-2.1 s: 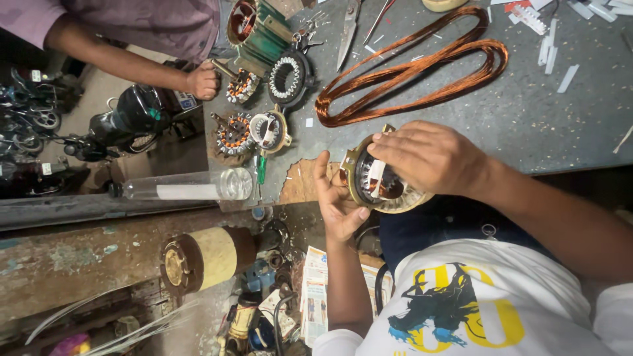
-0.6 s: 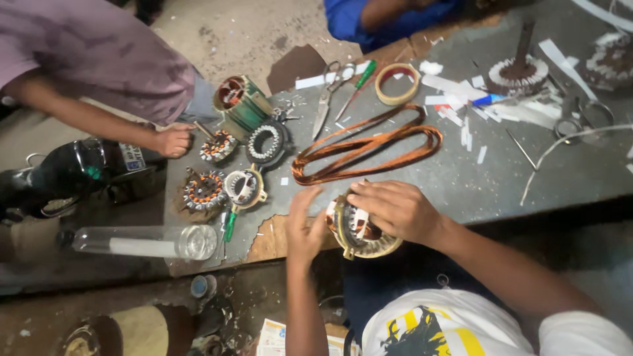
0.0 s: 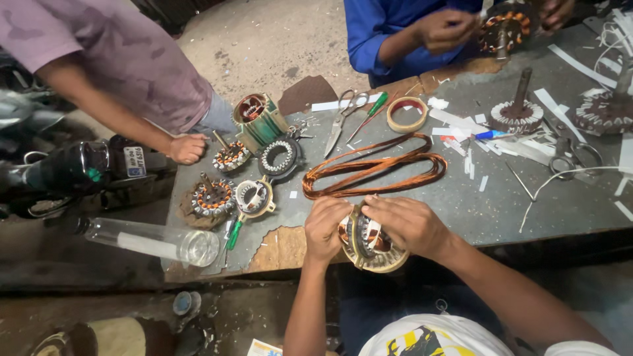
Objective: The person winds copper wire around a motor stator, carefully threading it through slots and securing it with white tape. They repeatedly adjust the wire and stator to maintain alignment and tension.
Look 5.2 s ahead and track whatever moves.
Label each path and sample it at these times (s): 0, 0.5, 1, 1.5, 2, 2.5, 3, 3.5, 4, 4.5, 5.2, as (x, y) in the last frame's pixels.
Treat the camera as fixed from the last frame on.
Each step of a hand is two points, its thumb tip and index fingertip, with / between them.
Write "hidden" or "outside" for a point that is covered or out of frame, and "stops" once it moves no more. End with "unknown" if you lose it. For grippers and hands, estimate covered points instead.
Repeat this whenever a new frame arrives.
motor stator with copper windings and white insulation: (366, 237) (383, 229) (375, 242) (374, 232) (374, 222) stops
left hand: (344, 218)/(350, 206) (286, 236)/(288, 227) outside (311, 258)/(300, 240) (321, 258)/(306, 236) (318, 268)/(314, 262) (323, 230)/(323, 226) (317, 240)/(314, 236) (317, 257)/(315, 250) (319, 261)/(318, 255) (315, 261)/(313, 255)
right hand: (379, 218)/(367, 208) (392, 224)/(383, 212) (321, 239)/(304, 228) (322, 259)/(303, 251) (436, 232)/(341, 207) (330, 262)/(319, 251) (330, 250)/(326, 241) (334, 251)/(326, 244) (335, 249)/(323, 240) (333, 256)/(319, 247) (337, 254)/(326, 247)

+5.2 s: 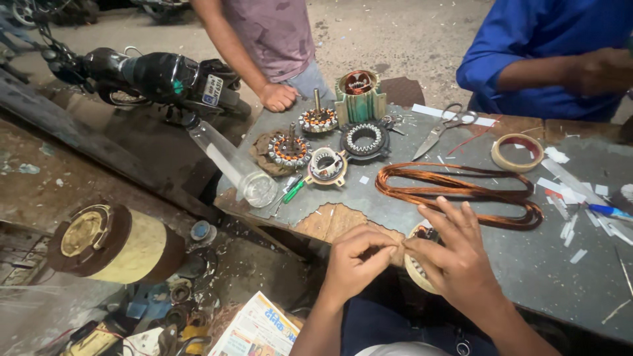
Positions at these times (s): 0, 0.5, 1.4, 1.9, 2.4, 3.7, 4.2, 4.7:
motor stator with copper windings and white insulation: (427, 245) (427, 245) (427, 245) (427, 245) (427, 245) (441, 249) stops
left hand: (389, 250)/(391, 244) (401, 250)/(401, 244) (401, 255)/(401, 243) (397, 248)/(403, 241) (402, 253)/(403, 240) (408, 289)/(382, 215) (414, 288)/(388, 216) (390, 257)/(396, 234)
right hand: (414, 254)/(409, 242) (416, 256)/(407, 239) (410, 263)/(405, 248) (404, 260)/(400, 246) (422, 258)/(402, 243) (531, 279)/(525, 259) (465, 279)/(471, 258) (455, 280)/(463, 263)

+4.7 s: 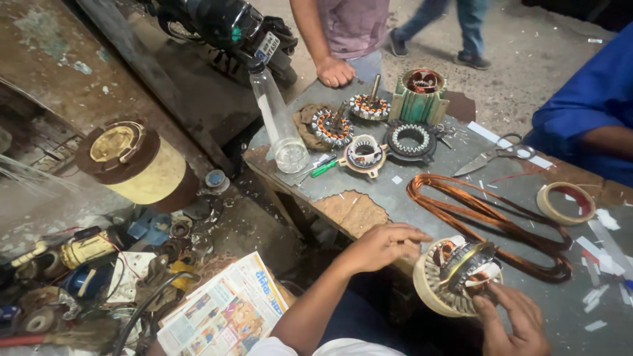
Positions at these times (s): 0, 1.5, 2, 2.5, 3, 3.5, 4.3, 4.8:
long copper wire coil: (489, 212) (489, 212) (489, 212) (502, 191) (509, 195) (514, 194) (501, 173) (481, 176)
left hand: (416, 255)/(429, 236) (425, 215)/(432, 209) (461, 155)/(465, 151) (477, 182)/(474, 175) (499, 184)/(498, 180) (465, 184)/(466, 178) (380, 176)/(381, 189) (381, 205)/(384, 217)
right hand: (475, 298)/(490, 284) (501, 300)/(510, 286) (568, 185)/(570, 176) (522, 192)/(522, 186) (511, 199)/(520, 181) (536, 193)/(536, 182) (601, 146)/(573, 136) (581, 83)/(564, 98)

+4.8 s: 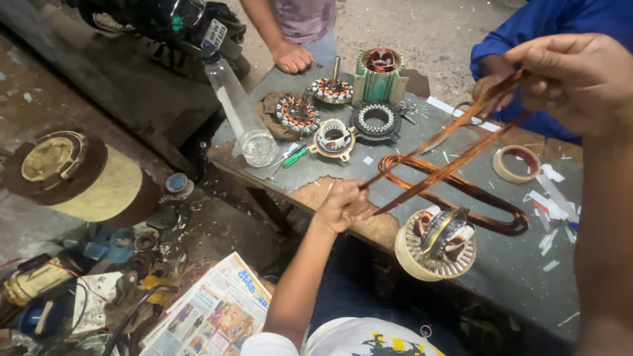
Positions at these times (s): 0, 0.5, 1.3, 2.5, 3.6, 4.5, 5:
long copper wire coil: (445, 146) (433, 130) (376, 120) (395, 120) (408, 141) (381, 144) (365, 125)
left hand: (354, 188)/(358, 199) (341, 176)/(353, 189) (337, 183)/(354, 186) (335, 191)/(353, 197) (327, 200)/(338, 207) (336, 190)/(350, 195) (321, 196)/(339, 198)
right hand: (526, 46)/(512, 62) (505, 17)/(499, 29) (430, 152)/(421, 132) (417, 131)/(411, 137) (478, 66)/(473, 60) (542, 60)/(533, 47) (563, 144)/(562, 134)

